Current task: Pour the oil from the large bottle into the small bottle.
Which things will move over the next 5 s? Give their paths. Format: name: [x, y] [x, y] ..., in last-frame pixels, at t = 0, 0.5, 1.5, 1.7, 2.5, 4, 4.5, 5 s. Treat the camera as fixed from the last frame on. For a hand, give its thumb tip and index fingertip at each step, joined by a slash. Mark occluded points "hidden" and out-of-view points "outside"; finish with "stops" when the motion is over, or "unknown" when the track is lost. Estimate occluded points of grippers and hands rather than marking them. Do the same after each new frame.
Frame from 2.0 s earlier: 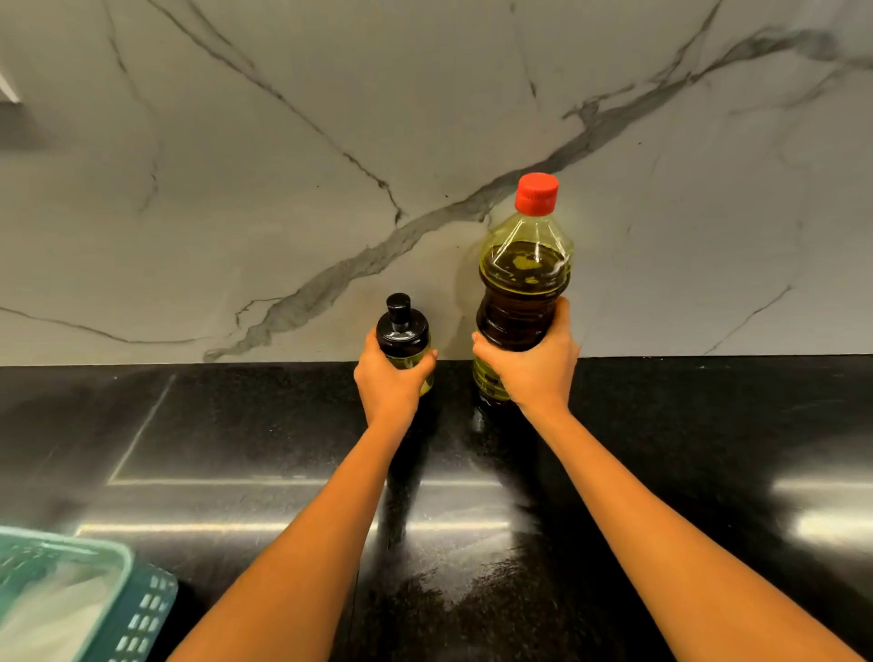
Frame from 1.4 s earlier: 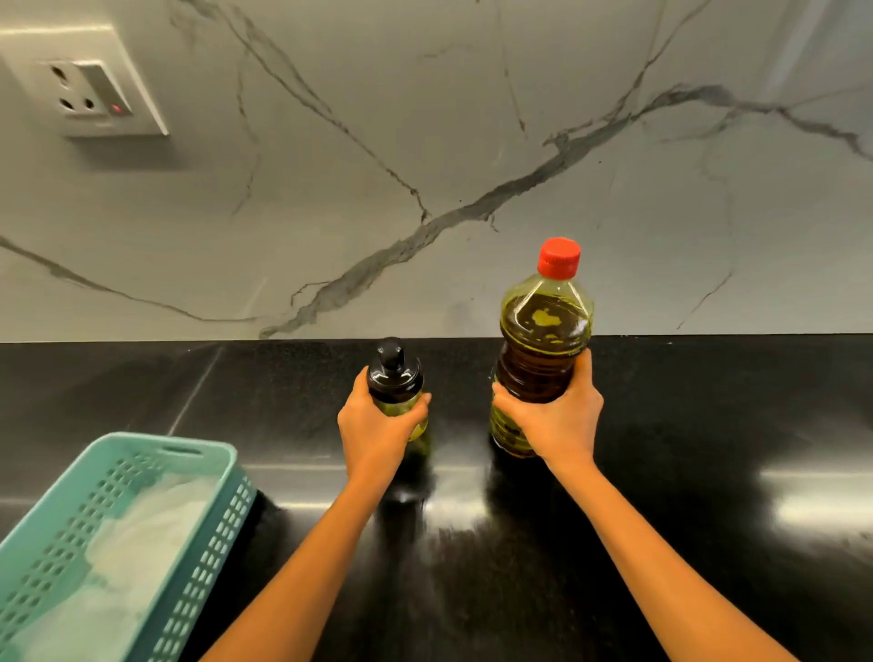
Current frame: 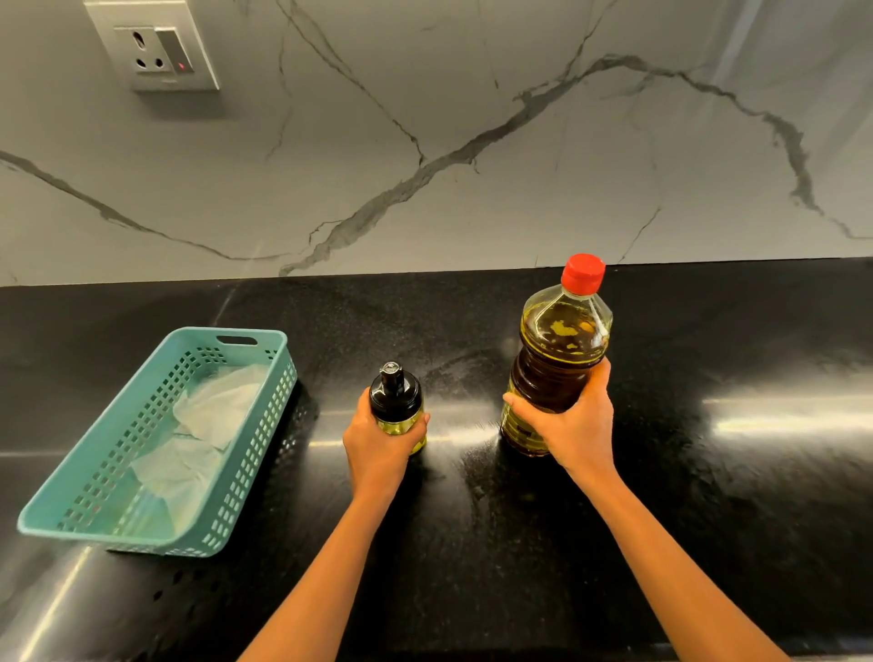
small glass oil bottle: [398, 415] [398, 414] [400, 415] [400, 415] hidden [430, 400] stops
black spout cap: [393, 384] [393, 381] [441, 354] [443, 373] [450, 396] stops
left hand: [429, 417]/[391, 384] [429, 419]/[393, 389] [429, 427]/[396, 395] [430, 426]/[392, 394] [475, 343]/[423, 287] [599, 337]/[570, 279] stops
right hand: [506, 397]/[577, 340] [427, 369]/[443, 330] [446, 364]/[454, 352] [451, 380]/[455, 368] [463, 260]/[459, 226] [570, 275]/[569, 242] [571, 273]/[576, 241] [588, 274]/[603, 228]

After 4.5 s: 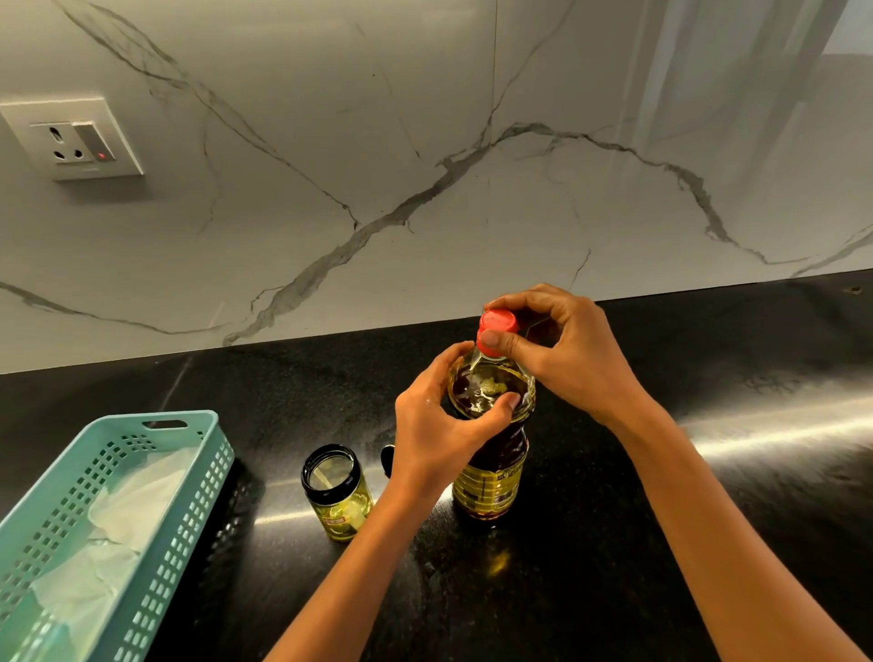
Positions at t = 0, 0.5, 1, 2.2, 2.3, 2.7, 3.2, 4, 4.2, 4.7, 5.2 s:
large plastic oil bottle: [491, 426] [492, 423] [491, 424] [488, 422] [488, 421] [493, 419] [463, 404] [482, 380] [478, 375] [475, 351] [464, 329]
small glass oil bottle: [338, 494] [338, 494] [338, 494] [338, 494] [338, 494] [326, 500] [313, 514] [302, 524] stops
red bottle cap: [498, 321] [502, 319] [561, 413] [570, 456] stops
left hand: [520, 398]/[482, 340] [519, 396]/[481, 338] [515, 399]/[477, 339] [404, 434]/[333, 391] [383, 462]/[307, 420] [367, 489]/[327, 454] [366, 488]/[326, 455] [308, 474]/[314, 446] [309, 475]/[312, 445] stops
right hand: [480, 336]/[484, 304] [496, 337]/[503, 292] [568, 426]/[567, 409] [457, 457]/[486, 386] [451, 448]/[481, 381] [451, 430]/[484, 376] [415, 434]/[434, 378] [441, 418]/[423, 372] [441, 412]/[419, 370] [432, 376]/[414, 349] [423, 359]/[400, 333]

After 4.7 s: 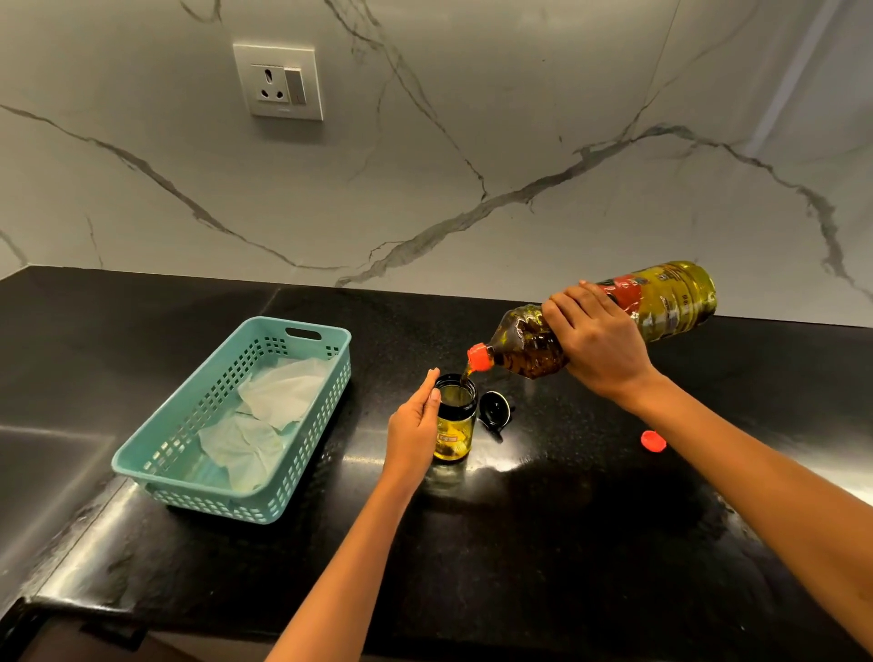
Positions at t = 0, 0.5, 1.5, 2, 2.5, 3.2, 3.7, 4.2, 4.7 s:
large plastic oil bottle: [600, 318] [597, 295] [601, 296] [604, 289] [607, 282] stops
right hand: [560, 331]/[552, 302] [557, 313]/[546, 285] [562, 319]/[543, 291] [562, 307]/[542, 285] [565, 302]/[544, 276] stops

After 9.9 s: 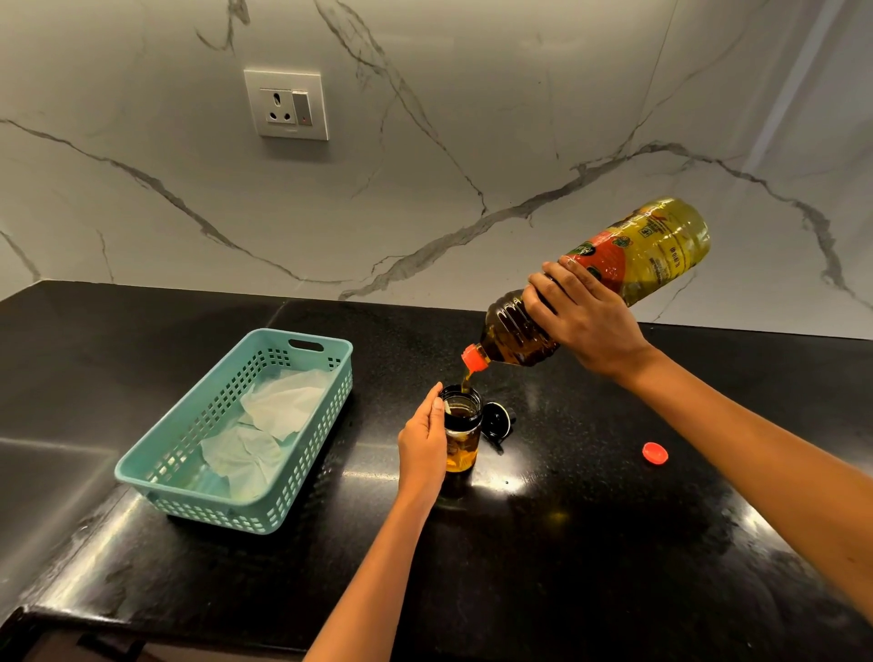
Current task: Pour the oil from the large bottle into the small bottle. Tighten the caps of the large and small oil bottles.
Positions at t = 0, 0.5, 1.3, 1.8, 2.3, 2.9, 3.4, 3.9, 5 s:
large plastic oil bottle: [593, 283] [593, 284] [596, 289] [601, 305] [591, 349] [594, 366] [611, 389] [613, 389] [618, 381]
right hand: [555, 307]/[531, 281] [555, 308]/[531, 282] [558, 313]/[535, 288] [564, 319]/[549, 293] [555, 367]/[556, 321] [552, 374]/[588, 336] [574, 377]/[621, 347] [580, 375]/[649, 341] [514, 439]/[496, 411]

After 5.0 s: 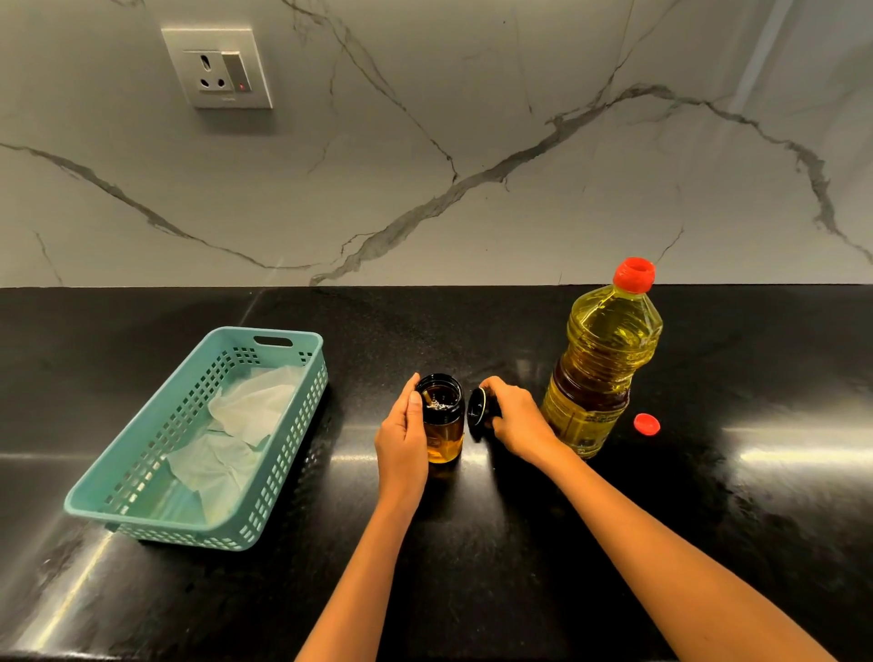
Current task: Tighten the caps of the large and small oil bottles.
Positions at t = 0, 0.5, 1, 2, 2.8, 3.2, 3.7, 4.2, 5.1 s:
large plastic oil bottle: [602, 364] [602, 364] [602, 364] [602, 364] [602, 364] [602, 364] [617, 365] stops
black spout cap: [482, 411] [461, 347] [437, 390] [435, 389] [447, 383] stops
red bottle cap: [647, 424] [647, 424] [647, 424] [647, 424] [647, 424] [647, 424] [640, 424] [696, 305] [646, 264]
left hand: [415, 396]/[416, 372] [417, 397]/[420, 378] [470, 419]/[444, 388] [468, 419]/[446, 390] [502, 380]/[437, 306] [683, 312]/[632, 259] [654, 309]/[636, 285] [656, 312]/[633, 281] [651, 314]/[643, 278]
right hand: [501, 423]/[481, 395] [467, 353]/[461, 327] [459, 380]/[419, 366] [438, 375]/[428, 368] [470, 326]/[468, 279] [699, 280]/[692, 274] [638, 429]/[627, 406] [677, 311]/[684, 291] [622, 267]/[621, 244]

